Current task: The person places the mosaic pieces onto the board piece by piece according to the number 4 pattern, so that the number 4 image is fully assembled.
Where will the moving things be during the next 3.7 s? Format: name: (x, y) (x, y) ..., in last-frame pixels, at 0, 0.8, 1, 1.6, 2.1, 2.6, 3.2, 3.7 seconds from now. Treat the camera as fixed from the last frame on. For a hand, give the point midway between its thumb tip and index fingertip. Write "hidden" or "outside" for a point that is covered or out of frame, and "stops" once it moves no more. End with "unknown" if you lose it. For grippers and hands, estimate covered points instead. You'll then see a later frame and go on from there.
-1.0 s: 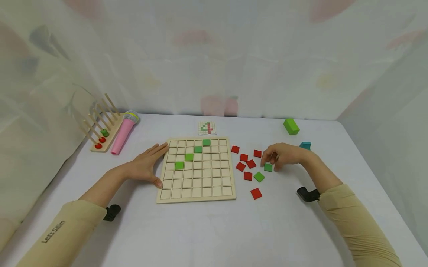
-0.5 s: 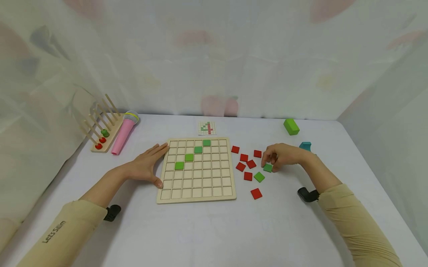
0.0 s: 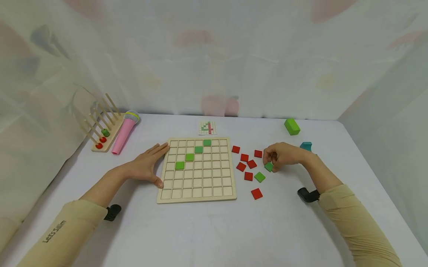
green square tile: (269, 166) (255, 164) (245, 161) (219, 158) (203, 159) (190, 163) (180, 170) (178, 173)
right hand: (265, 168) (251, 162) (240, 160) (213, 157) (197, 158) (184, 160) (173, 167) (172, 171)

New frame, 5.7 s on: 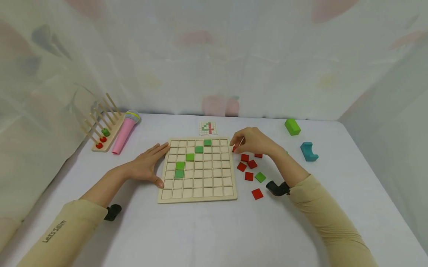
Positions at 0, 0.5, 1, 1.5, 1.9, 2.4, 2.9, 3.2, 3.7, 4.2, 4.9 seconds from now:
lime green square tile: (260, 177) (260, 177) (260, 177) (260, 177) (260, 177) (261, 177) (262, 177) (257, 174) (238, 162) (218, 158) (197, 164)
right hand: (229, 150) (247, 163) (255, 173) (256, 179) (256, 179) (256, 179) (257, 176) (251, 173) (234, 162) (214, 158) (191, 162)

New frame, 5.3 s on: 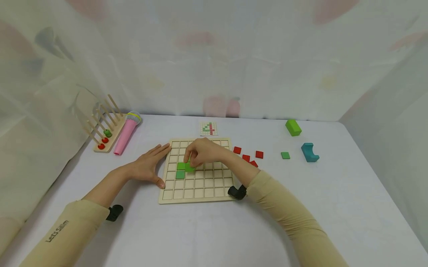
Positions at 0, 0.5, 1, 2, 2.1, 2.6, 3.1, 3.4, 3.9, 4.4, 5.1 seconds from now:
green square tile: (286, 156) (286, 156) (286, 156) (286, 156) (286, 156) (286, 156) (286, 156) (286, 156) (281, 157) (280, 156) (276, 154)
right hand: (184, 165) (184, 169) (184, 172) (189, 169) (194, 167) (235, 154) (267, 149) (271, 153) (274, 157) (273, 158) (271, 155)

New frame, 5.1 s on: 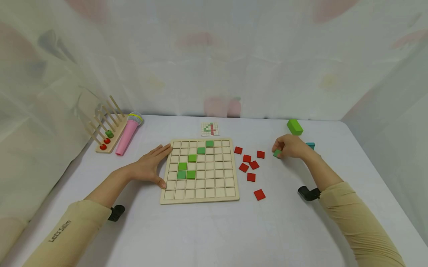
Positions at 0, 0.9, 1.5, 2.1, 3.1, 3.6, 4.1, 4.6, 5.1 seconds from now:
green square tile: (278, 154) (251, 150) (226, 153) (209, 161) (201, 173) stops
right hand: (272, 155) (246, 150) (221, 153) (201, 161) (194, 171) (193, 173) (195, 173) (211, 153) (231, 144)

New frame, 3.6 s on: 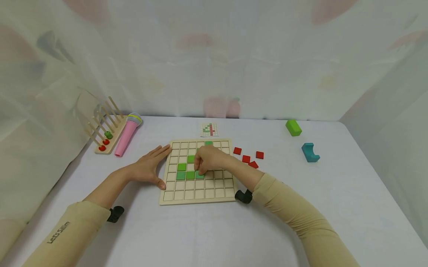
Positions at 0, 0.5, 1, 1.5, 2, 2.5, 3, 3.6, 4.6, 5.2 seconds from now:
red square tile: (237, 151) (237, 151) (237, 151) (237, 151) (237, 151) (237, 151) (238, 151) (239, 150) (227, 144) (215, 147)
right hand: (193, 173) (194, 173) (210, 154) (230, 145) (235, 147) (233, 151) (233, 151) (234, 150) (222, 142) (209, 144)

